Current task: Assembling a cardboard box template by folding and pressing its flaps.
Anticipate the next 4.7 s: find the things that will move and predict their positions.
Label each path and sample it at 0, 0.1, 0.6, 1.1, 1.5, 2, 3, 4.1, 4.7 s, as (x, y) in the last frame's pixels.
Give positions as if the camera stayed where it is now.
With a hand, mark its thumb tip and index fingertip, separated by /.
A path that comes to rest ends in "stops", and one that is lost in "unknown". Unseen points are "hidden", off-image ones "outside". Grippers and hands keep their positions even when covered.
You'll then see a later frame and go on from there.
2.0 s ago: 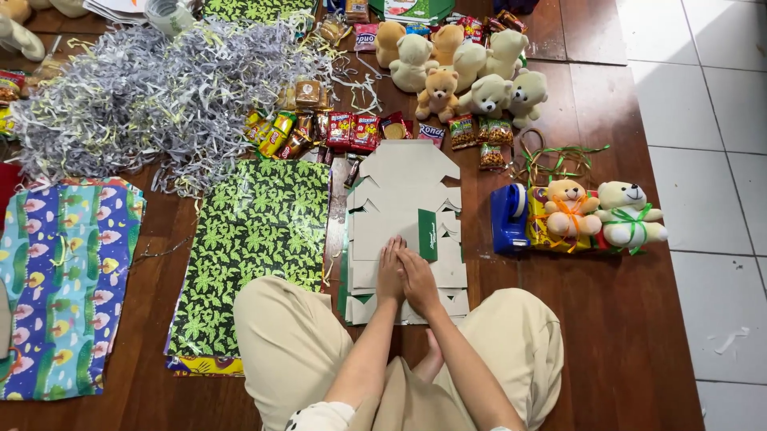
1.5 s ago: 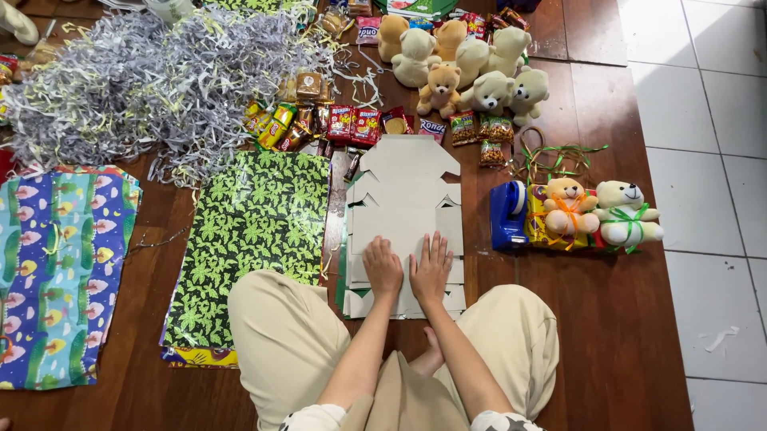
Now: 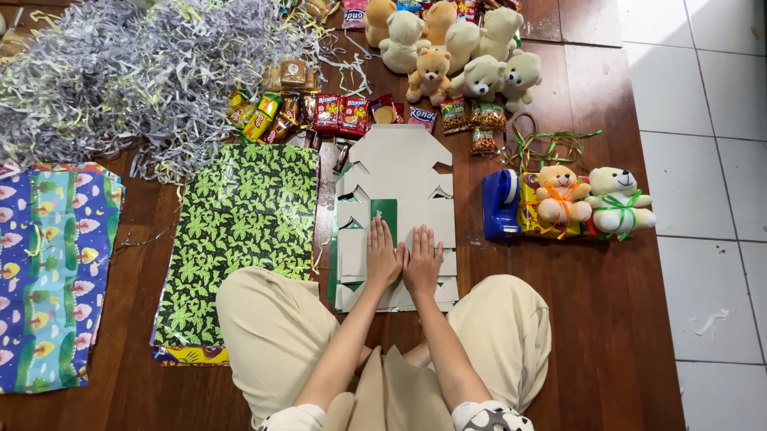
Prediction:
left hand: (403, 242)/(384, 221) (400, 243)/(385, 221) (383, 234)/(386, 221) (380, 232)/(380, 207) (383, 233)/(382, 207) (381, 220)/(382, 207) (373, 235)/(374, 207) (390, 271)/(381, 246) (395, 246)/(383, 240)
right hand: (405, 248)/(414, 227) (402, 248)/(404, 227) (397, 255)/(393, 231) stops

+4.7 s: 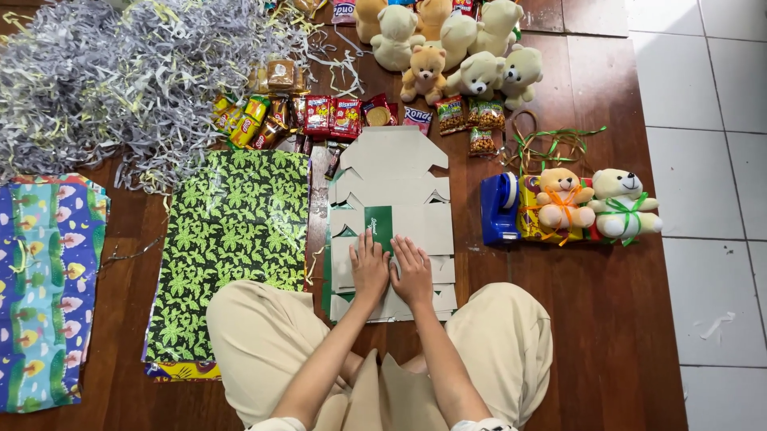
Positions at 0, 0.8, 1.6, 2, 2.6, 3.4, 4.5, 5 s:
left hand: (390, 251)/(378, 245) (387, 231)/(378, 214) (385, 272)/(377, 251) (385, 276)/(378, 253) (383, 276)/(379, 251) (389, 272)/(381, 251) (391, 278)/(385, 255) (392, 278)/(382, 252)
right hand: (392, 264)/(390, 238) (391, 264)/(391, 239) (391, 260)/(389, 238) (364, 238)/(375, 217) (355, 241)/(373, 221) (351, 207)/(367, 193) (358, 245)/(375, 222) (366, 251)/(374, 226)

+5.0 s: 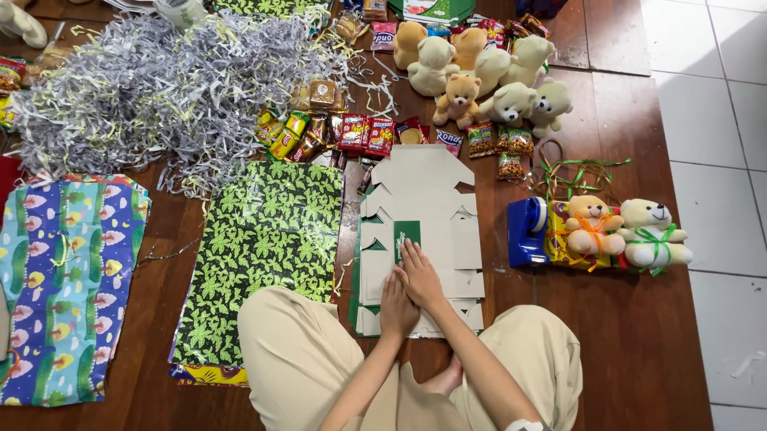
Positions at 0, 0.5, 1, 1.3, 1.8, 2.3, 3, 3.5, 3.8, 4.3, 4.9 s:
flat cardboard box template: (421, 221) (422, 224) (424, 225) (425, 232) (424, 246) stops
left hand: (417, 296)/(409, 270) (416, 290)/(414, 268) (416, 289)/(405, 266) (404, 283)/(390, 259) (383, 291)/(386, 279) (418, 267)/(432, 256) (427, 264)/(425, 242) (427, 267)/(421, 245) (429, 264)/(428, 239) stops
right hand: (393, 268)/(401, 244) (455, 294)/(464, 279) (475, 270)/(476, 255) (479, 270)/(482, 257) (478, 288)/(480, 281) (483, 276)/(490, 271) (465, 253)/(481, 231) (433, 264)/(447, 239) (433, 262)/(441, 253) (437, 260)/(443, 240) (438, 252)/(448, 237)

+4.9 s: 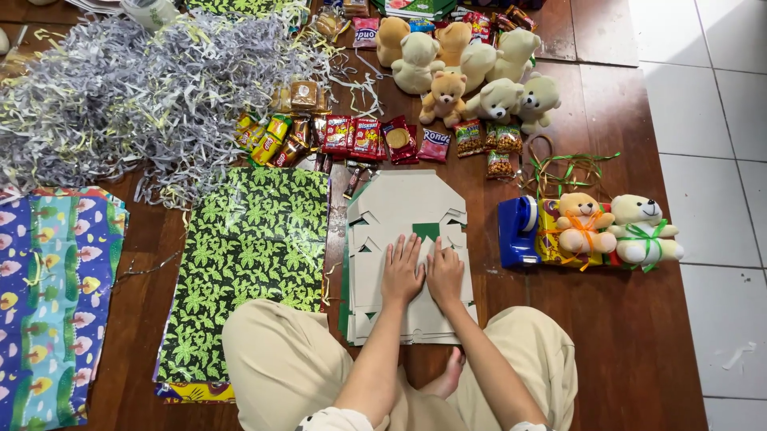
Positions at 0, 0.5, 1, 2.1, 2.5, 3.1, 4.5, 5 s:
right hand: (426, 254)/(436, 238) (418, 239)/(440, 225) (434, 239)/(438, 223) (431, 263)/(437, 242) (441, 264)/(438, 248) (442, 257)/(440, 254) (415, 248)/(431, 230) (418, 266)/(430, 245)

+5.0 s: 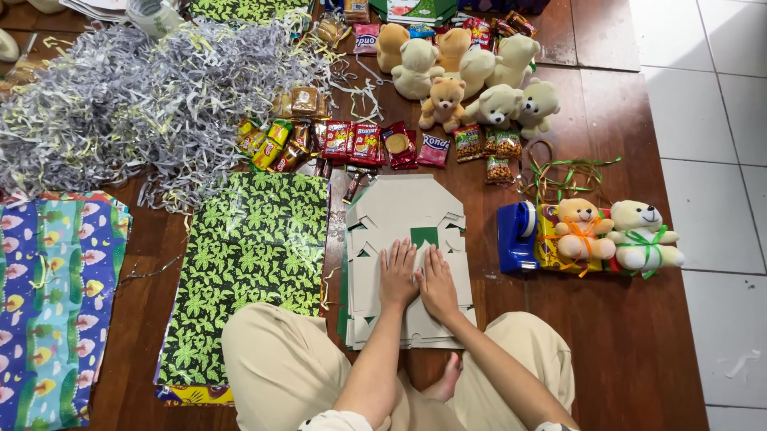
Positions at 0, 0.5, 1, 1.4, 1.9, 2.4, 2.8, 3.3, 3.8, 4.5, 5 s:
left hand: (419, 270)/(415, 244) (419, 275)/(410, 240) (420, 271)/(417, 241) (420, 266)/(417, 240) (421, 269)/(420, 242) (420, 268)/(419, 241) (420, 269)/(419, 241) (422, 270)/(415, 240) (415, 263)/(415, 241) (377, 255)/(351, 247) (391, 256)/(372, 239)
right hand: (414, 270)/(426, 249) (410, 242)/(426, 225) (418, 257)/(412, 257) (418, 254)/(421, 241) (420, 243)/(426, 229) (418, 247)/(429, 229) (419, 271)/(431, 252) (422, 270)/(432, 251) (414, 273)/(424, 247) stops

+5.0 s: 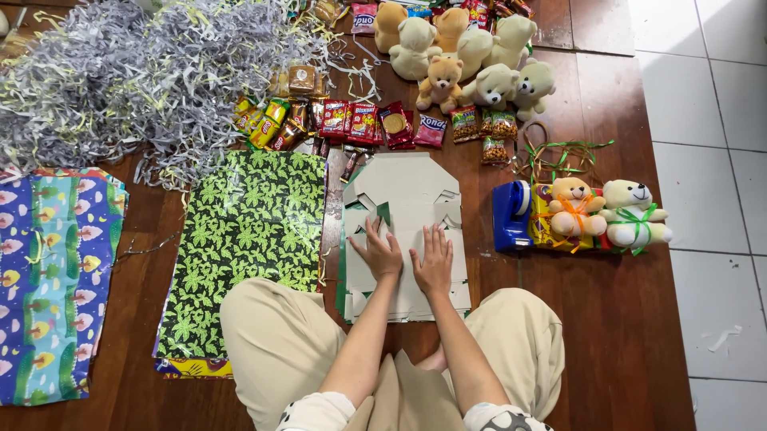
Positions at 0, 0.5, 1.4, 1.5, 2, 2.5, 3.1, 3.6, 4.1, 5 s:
left hand: (388, 235)/(368, 216) (387, 235)/(379, 211) (394, 234)/(390, 215) (394, 234)/(391, 215) (393, 234)/(387, 213) (376, 221)/(385, 214) (381, 227)/(385, 217) (381, 226)/(380, 229) (389, 257)/(380, 235) (387, 260)/(378, 234)
right hand: (408, 248)/(424, 226) (408, 248)/(424, 226) (406, 252)/(399, 228) stops

